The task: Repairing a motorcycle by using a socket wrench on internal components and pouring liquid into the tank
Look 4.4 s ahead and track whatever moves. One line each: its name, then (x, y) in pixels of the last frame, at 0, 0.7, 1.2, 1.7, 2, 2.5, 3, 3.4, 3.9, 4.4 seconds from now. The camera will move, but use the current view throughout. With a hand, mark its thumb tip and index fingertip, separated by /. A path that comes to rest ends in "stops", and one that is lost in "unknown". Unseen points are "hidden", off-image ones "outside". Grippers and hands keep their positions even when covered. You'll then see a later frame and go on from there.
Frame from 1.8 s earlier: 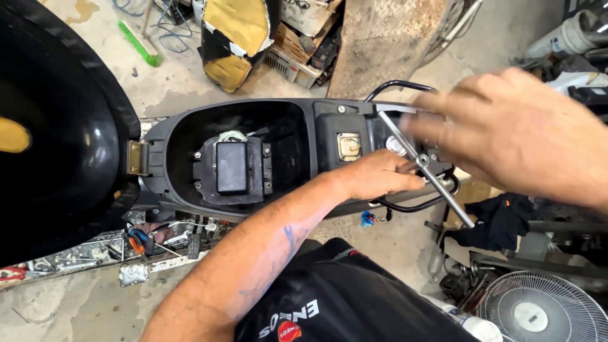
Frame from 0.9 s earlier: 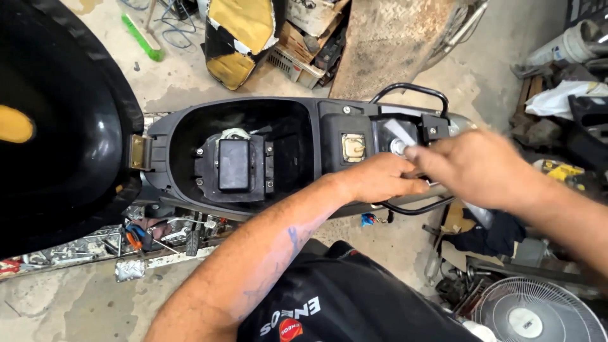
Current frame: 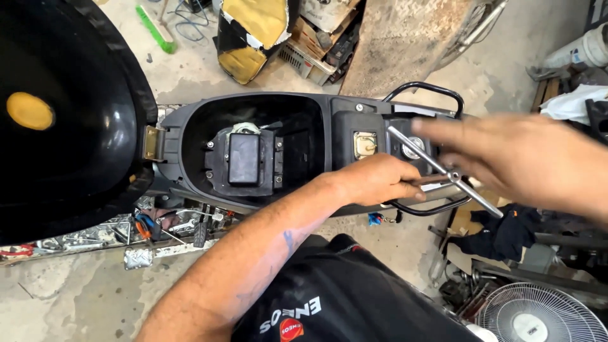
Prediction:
T-handle socket wrench: (450, 177) (449, 171) (444, 186) (441, 176) (436, 180) (449, 181) (418, 158) (428, 162) (444, 196) (535, 213)
left hand: (424, 199)/(418, 194) (419, 191)/(417, 189) (410, 196)/(415, 195) (408, 195)/(408, 194) (405, 192)/(407, 191) (409, 194)/(410, 194) (405, 190)/(403, 187) (465, 217)/(435, 214) outside/(525, 173) (417, 120)/(415, 100)
right hand: (459, 162)/(422, 131) (441, 162)/(462, 174) (440, 196)/(453, 170) (477, 175)/(415, 170) (428, 192)/(457, 175) (476, 178)/(424, 169) (416, 174)/(464, 193) (432, 189)/(406, 186) (458, 164)/(441, 169) (541, 190)/(488, 206)

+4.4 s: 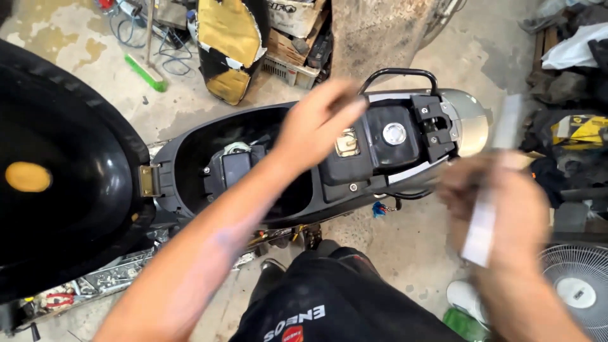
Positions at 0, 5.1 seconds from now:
T-handle socket wrench: (494, 181) (502, 277)
black motorcycle seat: (63, 173) (324, 150)
left hand: (363, 113)/(362, 94) (430, 233)/(429, 198)
right hand: (495, 156)/(450, 182) (498, 277)/(511, 285)

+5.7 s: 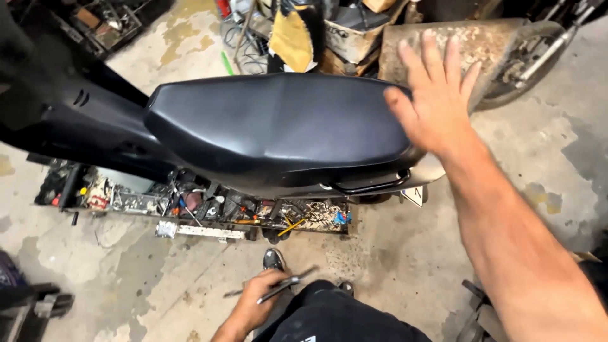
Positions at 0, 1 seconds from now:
T-handle socket wrench: (283, 284) outside
left hand: (284, 284)/(294, 281) outside
right hand: (384, 103)/(395, 54) (355, 222)/(361, 212)

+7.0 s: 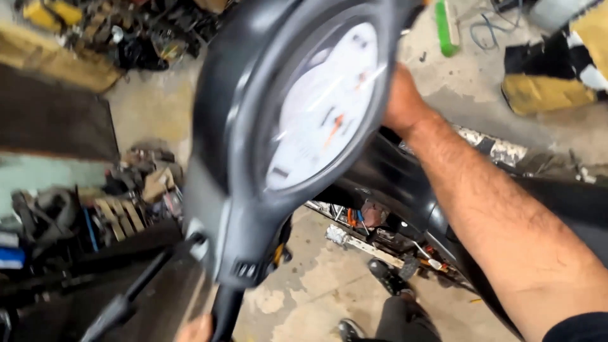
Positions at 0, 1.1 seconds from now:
right hand: (352, 95)/(349, 86) outside

